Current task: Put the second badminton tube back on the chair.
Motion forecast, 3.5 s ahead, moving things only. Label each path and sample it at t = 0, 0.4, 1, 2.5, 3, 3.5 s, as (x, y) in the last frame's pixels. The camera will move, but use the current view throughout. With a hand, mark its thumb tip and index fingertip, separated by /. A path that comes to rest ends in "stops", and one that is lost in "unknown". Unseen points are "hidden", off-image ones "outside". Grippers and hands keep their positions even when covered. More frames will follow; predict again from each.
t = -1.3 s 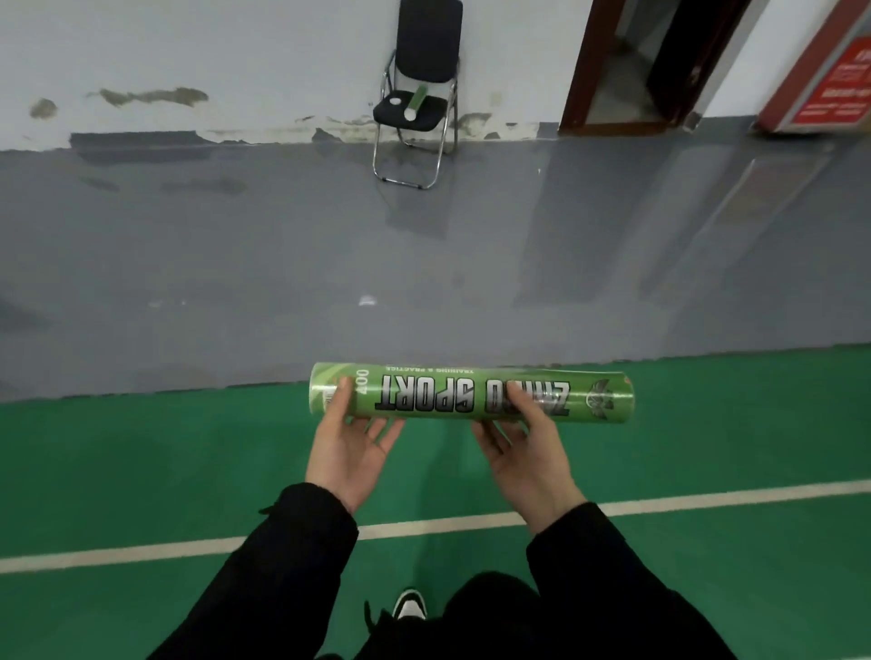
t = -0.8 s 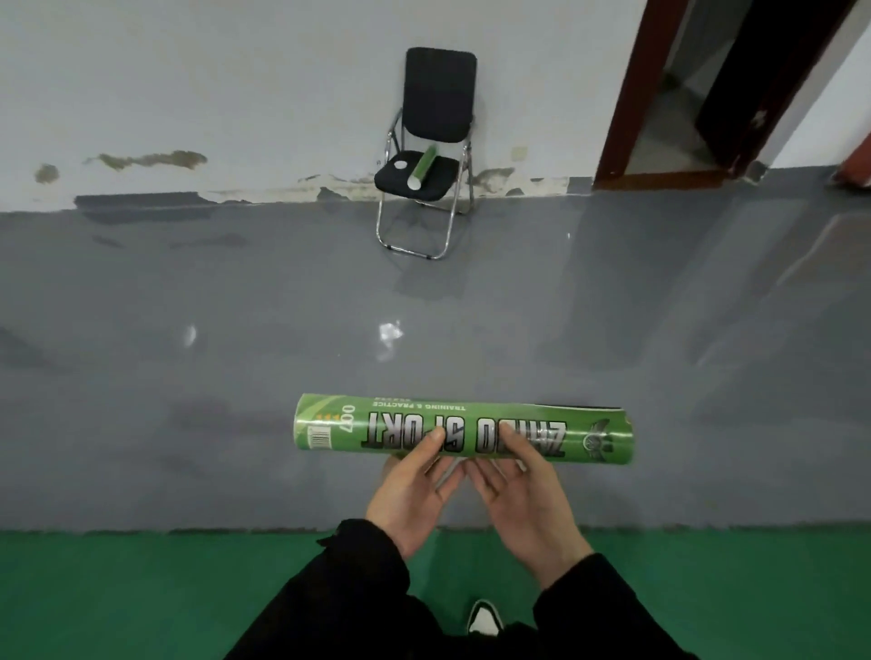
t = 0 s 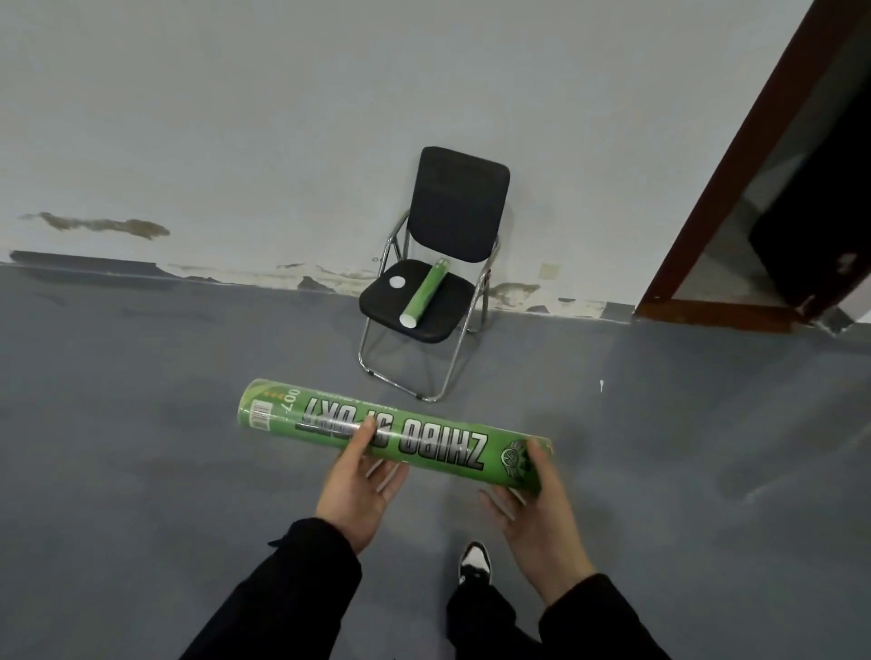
green Zhibo Sport badminton tube: (395, 434) (342, 284) (324, 242) (348, 248) (367, 247) (392, 262)
white round tube cap: (396, 282) (396, 282) (396, 282) (397, 246) (416, 246) (440, 248)
left hand: (376, 425)/(383, 422) (375, 276)/(372, 283) (350, 243)/(349, 247) (361, 250)/(363, 257) (377, 241)/(377, 258) (347, 263)/(339, 274)
right hand: (525, 445)/(508, 445) (421, 273)/(420, 287) (401, 256)/(398, 261) (396, 251)/(396, 252) (410, 244)/(413, 249) (436, 246)/(437, 251)

